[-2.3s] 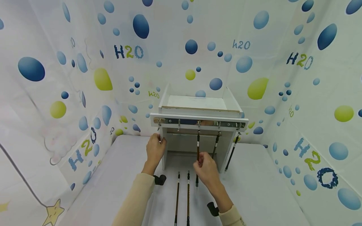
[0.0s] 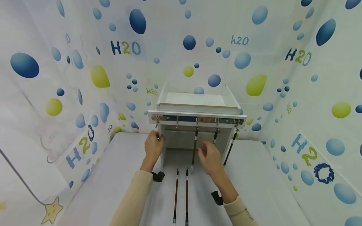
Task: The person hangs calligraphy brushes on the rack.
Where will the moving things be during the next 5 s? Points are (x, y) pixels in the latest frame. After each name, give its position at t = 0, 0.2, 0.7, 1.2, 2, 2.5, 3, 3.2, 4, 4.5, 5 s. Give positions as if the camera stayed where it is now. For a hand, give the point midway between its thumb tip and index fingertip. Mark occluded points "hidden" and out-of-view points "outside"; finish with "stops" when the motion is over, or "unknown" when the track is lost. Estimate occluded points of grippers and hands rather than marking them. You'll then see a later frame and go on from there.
left hand: (157, 136) (157, 135) (157, 135) (157, 135) (157, 136) (162, 163) (170, 182) (171, 186) (172, 189) (171, 189) (171, 185)
right hand: (196, 146) (202, 140) (236, 117) stops

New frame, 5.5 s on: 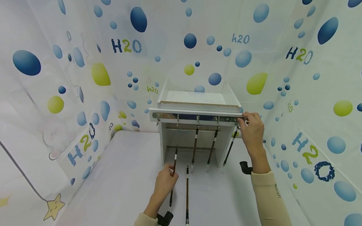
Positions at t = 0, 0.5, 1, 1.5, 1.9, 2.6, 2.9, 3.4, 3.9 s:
brown calligraphy brush: (173, 179) (174, 169) (174, 160) (173, 159) (174, 159) (174, 155) (176, 150) (176, 147) (177, 146)
left hand: (171, 171) (172, 162) (172, 156) (171, 153) (171, 151) (171, 150) (172, 149) (173, 145) (174, 145)

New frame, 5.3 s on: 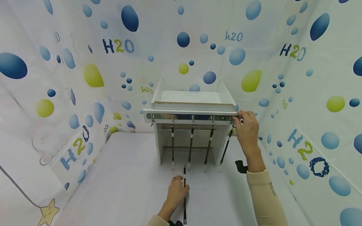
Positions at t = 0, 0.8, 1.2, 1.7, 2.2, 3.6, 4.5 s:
light brown calligraphy brush: (184, 196) (185, 196) (184, 197) (182, 195) (181, 188) (166, 165) (157, 159)
left hand: (181, 182) (181, 185) (180, 186) (179, 184) (179, 178) (162, 156) (151, 150)

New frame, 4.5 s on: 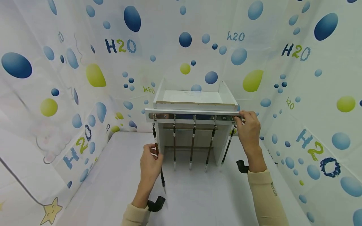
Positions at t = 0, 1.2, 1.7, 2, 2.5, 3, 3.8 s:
light brown calligraphy brush: (159, 158) (158, 158) (158, 158) (157, 156) (156, 150) stops

